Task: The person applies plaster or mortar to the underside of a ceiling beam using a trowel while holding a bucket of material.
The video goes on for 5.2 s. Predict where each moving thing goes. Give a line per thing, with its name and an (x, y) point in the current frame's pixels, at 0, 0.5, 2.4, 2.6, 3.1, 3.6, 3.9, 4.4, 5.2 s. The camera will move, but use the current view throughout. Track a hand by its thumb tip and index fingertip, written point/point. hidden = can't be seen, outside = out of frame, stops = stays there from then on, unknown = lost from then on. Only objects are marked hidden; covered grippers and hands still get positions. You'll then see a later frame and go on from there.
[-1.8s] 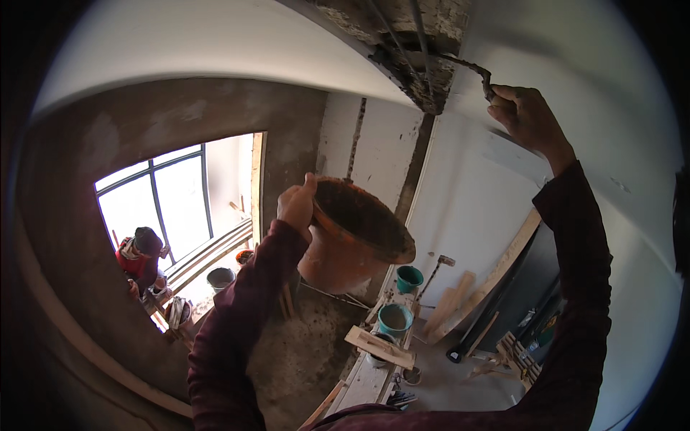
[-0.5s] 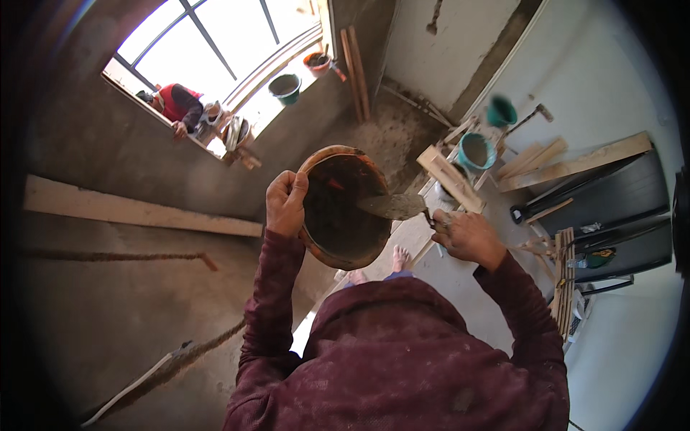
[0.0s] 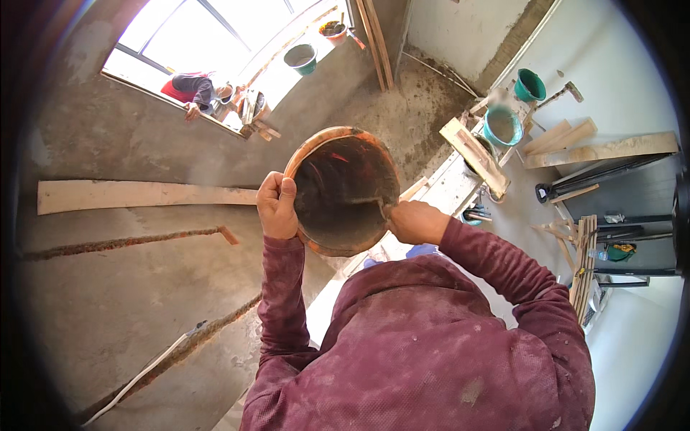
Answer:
orange mortar bucket: (342, 191) (367, 189) (494, 84) (516, 67) (571, 49) hidden hidden hidden (426, 138)
pointed metal trowel: (370, 205) (370, 202) hidden hidden hidden hidden hidden hidden (494, 151)
left hand: (292, 179)/(290, 196) (321, 166)/(312, 182) (441, 29)/(434, 53) outside/(458, 16) unknown
right hand: (393, 228)/(396, 221) (406, 223)/(397, 206) unknown

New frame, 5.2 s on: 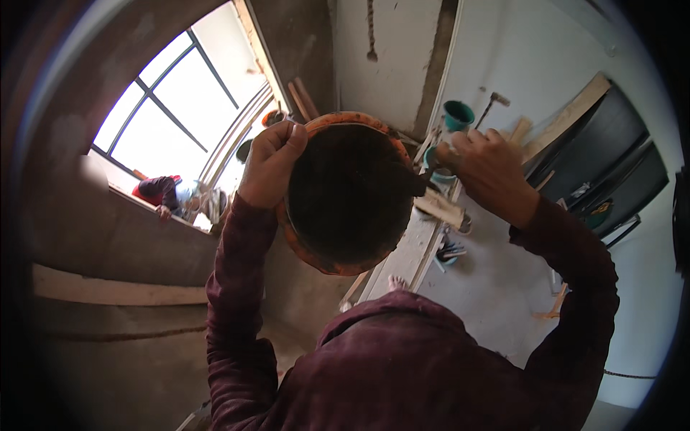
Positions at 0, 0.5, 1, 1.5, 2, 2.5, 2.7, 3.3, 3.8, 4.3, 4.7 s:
orange mortar bucket: (347, 193) (345, 202) (354, 167) (401, 138) (418, 71) outside outside outside outside (383, 54) (344, 170)
pointed metal trowel: (410, 183) (373, 236) (418, 171) hidden hidden hidden hidden hidden hidden hidden (498, 91)
left hand: (301, 126)/(306, 150) (299, 156)/(297, 180) (286, 152)/(293, 172) (337, 92)/(341, 113) outside/(337, 13) unknown
right hand: (457, 163)/(452, 153) (416, 231)/(405, 218) (466, 219)/(464, 191) unknown

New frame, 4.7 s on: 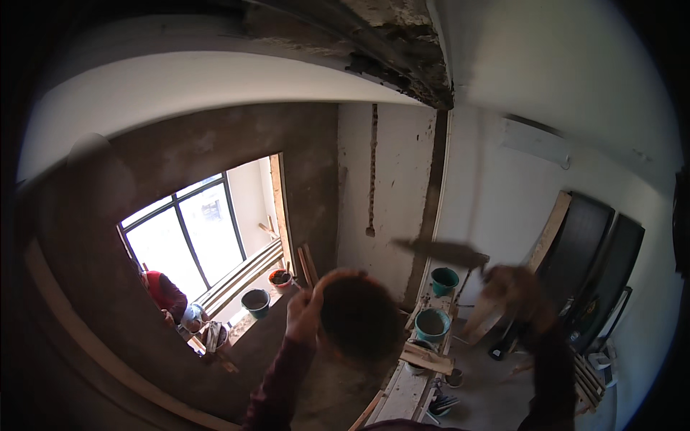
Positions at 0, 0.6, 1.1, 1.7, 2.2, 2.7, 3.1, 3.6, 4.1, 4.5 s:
orange mortar bucket: (358, 316) (332, 359) (308, 398) (304, 410) (308, 397) (292, 392) (304, 374) (311, 360) (308, 356) (315, 361)
pointed metal trowel: (453, 254) (482, 85) (467, 53) (506, 163) (361, 382) (323, 390) (325, 395) (337, 351) (342, 373) (349, 375)
left hand: (317, 289)/(319, 305) (297, 355)/(298, 367) (279, 394)/(285, 401) (278, 405)/(282, 414) (278, 398)/(280, 411) (267, 390)/(268, 405) (269, 366)/(268, 378) (269, 337)/(266, 353) (273, 340)/(268, 357) (280, 348)/(278, 364)
right hand: (489, 287)/(493, 271) (515, 144)/(519, 135) (510, 110)/(512, 107) (539, 215)/(533, 212) (374, 393)/(374, 387) (356, 390)/(353, 386) (342, 392)/(335, 388) (373, 344)/(362, 339) (390, 375)/(381, 369) (388, 371)/(385, 376)

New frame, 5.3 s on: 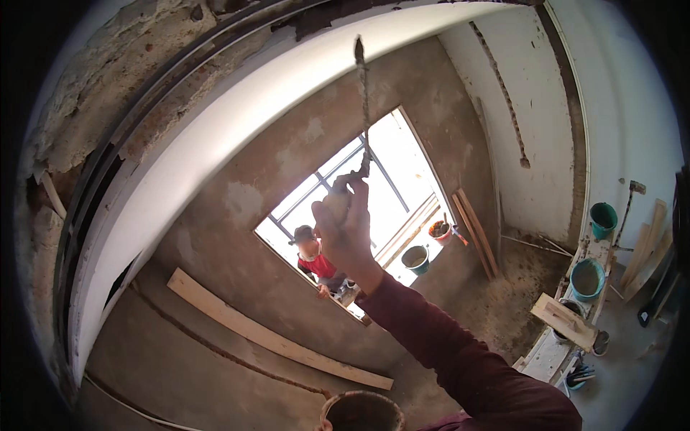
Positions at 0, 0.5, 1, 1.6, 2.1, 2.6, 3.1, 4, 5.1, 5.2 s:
orange mortar bucket: (362, 414) (359, 416) (369, 407) (385, 397) (386, 395) (405, 388) (408, 377) (411, 365) (405, 355) (401, 353)
pointed metal trowel: (365, 124) (315, 101) (316, 118) (382, 74) (403, 64) (383, 61) (439, 357) (446, 359) hidden hidden
left hand: (325, 418)/(327, 423) outside (330, 420)/(335, 423) (345, 407)/(350, 414) (353, 410)/(355, 417) (364, 398)/(367, 406) (373, 371)/(375, 381) (385, 340)/(384, 351) (381, 352)/(382, 358) (376, 350)/(377, 356)
right hand: (316, 206)/(335, 185) (291, 162)/(317, 135) (333, 192)/(345, 153) (364, 141)/(384, 115) (392, 127)/(410, 97) (381, 126)/(396, 93) (468, 380)/(468, 364) (461, 382)/(466, 370) (434, 381)/(438, 378) (436, 380)/(437, 377)

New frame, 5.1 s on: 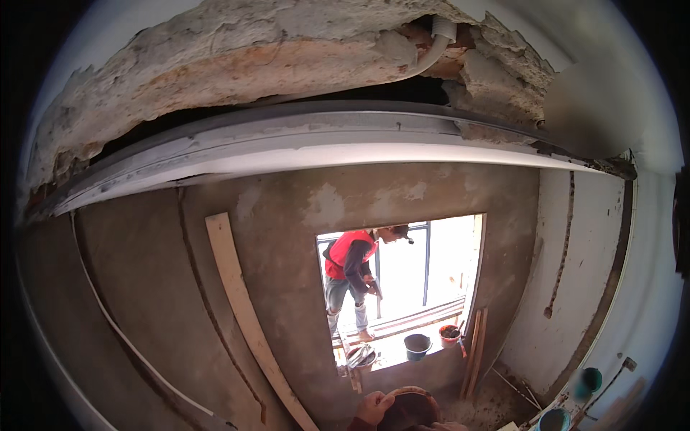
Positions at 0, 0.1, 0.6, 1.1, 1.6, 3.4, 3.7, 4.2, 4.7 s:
orange mortar bucket: (409, 409) (405, 406) (391, 413) (407, 419) (421, 411) (485, 414) (515, 373) (579, 285) (588, 281)
pointed metal trowel: hidden hidden (430, 421) (429, 423) outside (643, 143) (631, 122) (653, 112) (627, 119)
left hand: (391, 398)/(385, 404) (384, 394)/(380, 400) (378, 390)/(370, 396) (400, 378)/(386, 386) (417, 378)/(400, 388) (470, 386)/(465, 395) (496, 341)/(490, 354) (534, 207)/(541, 225) (538, 175)/(551, 194)
right hand: outside outside (445, 428)/(439, 420) (469, 423)/(465, 415) (464, 430)/(459, 420) unknown

